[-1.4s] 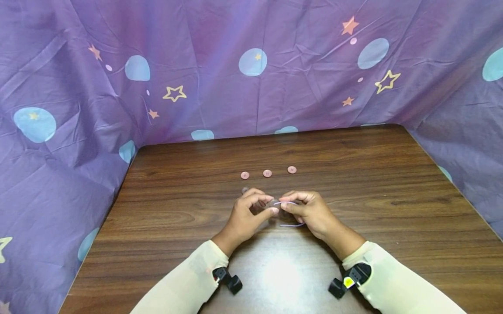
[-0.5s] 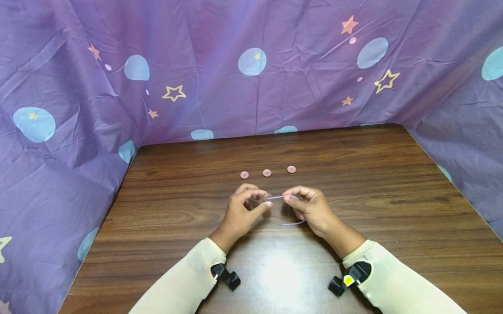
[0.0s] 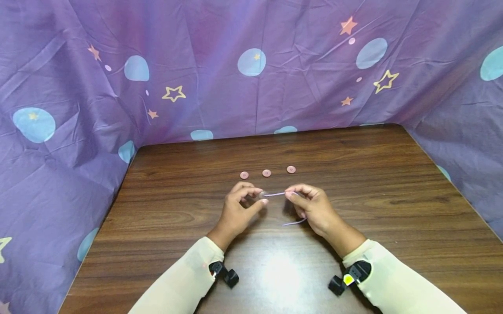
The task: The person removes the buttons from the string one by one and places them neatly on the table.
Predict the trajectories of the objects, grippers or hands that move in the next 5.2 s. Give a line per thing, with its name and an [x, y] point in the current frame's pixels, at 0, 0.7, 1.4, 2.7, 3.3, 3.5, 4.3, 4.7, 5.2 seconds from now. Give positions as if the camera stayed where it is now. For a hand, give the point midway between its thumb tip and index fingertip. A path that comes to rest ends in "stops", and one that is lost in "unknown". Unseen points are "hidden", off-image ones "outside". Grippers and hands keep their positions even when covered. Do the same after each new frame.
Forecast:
brown button: [262, 195] [256, 190] [252, 187] [260, 186] [264, 185] [265, 186] [268, 188] stops
left hand: [272, 196] [264, 190] [261, 188] [268, 186] [271, 185] [273, 185] [277, 188] stops

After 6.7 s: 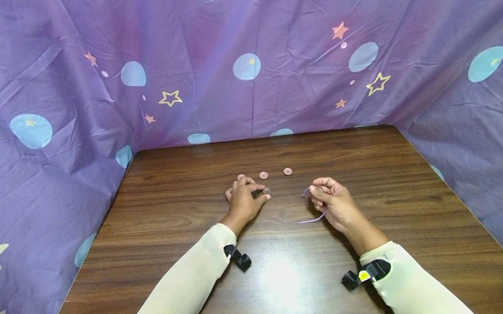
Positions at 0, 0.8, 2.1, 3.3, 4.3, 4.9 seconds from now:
purple string: [313, 187] [312, 191] [312, 193] [315, 192] [307, 200] [306, 201]
brown button: hidden [318, 193] [318, 189] [305, 188] [294, 198] [292, 199]
left hand: [275, 190] [274, 190] [270, 181] [282, 186] [293, 195] [296, 199]
right hand: [316, 187] [314, 190] [315, 184] [309, 187] [301, 197] [299, 200]

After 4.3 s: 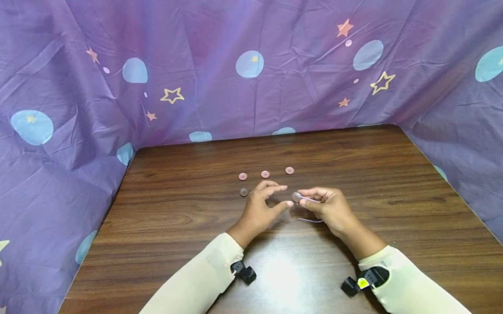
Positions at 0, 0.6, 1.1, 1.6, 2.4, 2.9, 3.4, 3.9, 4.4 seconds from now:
purple string: [309, 200] [308, 200] [307, 200] [307, 199] [306, 192] [308, 188] stops
brown button: [296, 197] [294, 199] [292, 200] [291, 199] [285, 195] [283, 193] [280, 191] [279, 188] [281, 185]
left hand: [295, 194] [298, 198] [298, 200] [298, 200] [293, 195] [291, 193] [287, 190] [286, 187] [288, 185]
right hand: [303, 197] [302, 199] [302, 199] [304, 198] [310, 192] [313, 189] stops

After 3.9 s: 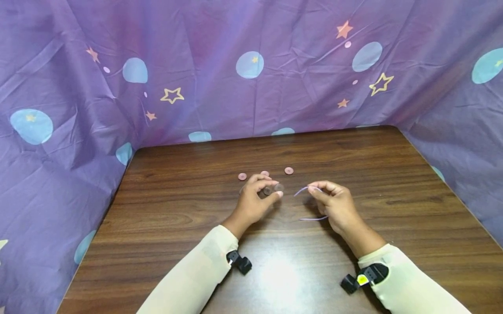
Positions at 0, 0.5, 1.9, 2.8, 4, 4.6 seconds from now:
purple string: [310, 187] [310, 187] [313, 184] [318, 181] [327, 176] [326, 176]
brown button: [279, 188] [281, 185] [289, 188] [292, 188] stops
left hand: [286, 188] [288, 185] [295, 187] [299, 187] stops
right hand: [314, 187] [315, 187] [318, 185] [324, 181] [334, 176] [333, 176]

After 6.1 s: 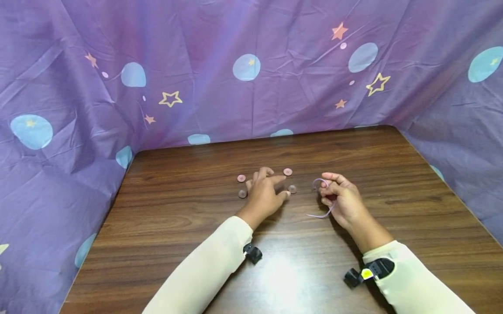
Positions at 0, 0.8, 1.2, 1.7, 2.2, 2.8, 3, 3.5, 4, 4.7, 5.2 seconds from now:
purple string: [325, 181] [325, 207] [310, 191] [309, 190] [310, 192] [305, 195] [305, 196] [306, 196] [304, 201] [295, 205] [292, 208]
magenta button: hidden hidden hidden hidden [308, 188] [304, 192] [303, 192] [302, 193] [295, 200] [286, 205] [282, 209]
left hand: [294, 184] [293, 192] [290, 193] [288, 195] [280, 199] [277, 202] [277, 202] [278, 201] [280, 202] [284, 204] [286, 207]
right hand: [329, 181] [319, 183] [316, 182] [314, 180] [310, 187] [305, 192] [304, 192] [304, 193] [299, 196] [292, 203] [290, 206]

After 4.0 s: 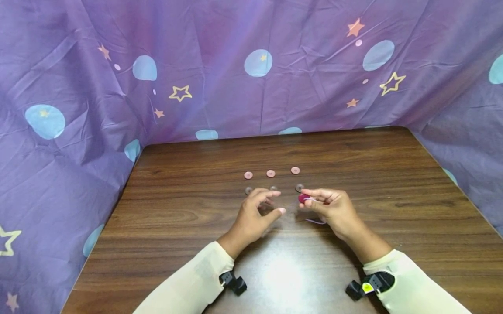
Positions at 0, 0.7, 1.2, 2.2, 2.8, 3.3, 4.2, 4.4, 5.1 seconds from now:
purple string: [313, 201] [303, 204] [300, 207] [296, 207] [294, 204] [294, 202] [297, 201] stops
magenta button: [303, 199] [294, 204] [290, 207] [286, 208] [276, 207] [266, 203] [250, 201] stops
left hand: [288, 201] [292, 203] [294, 206] [293, 208] [283, 208] [273, 204] [258, 201] stops
right hand: [308, 195] [301, 202] [298, 205] [300, 206] [303, 203] [304, 202] stops

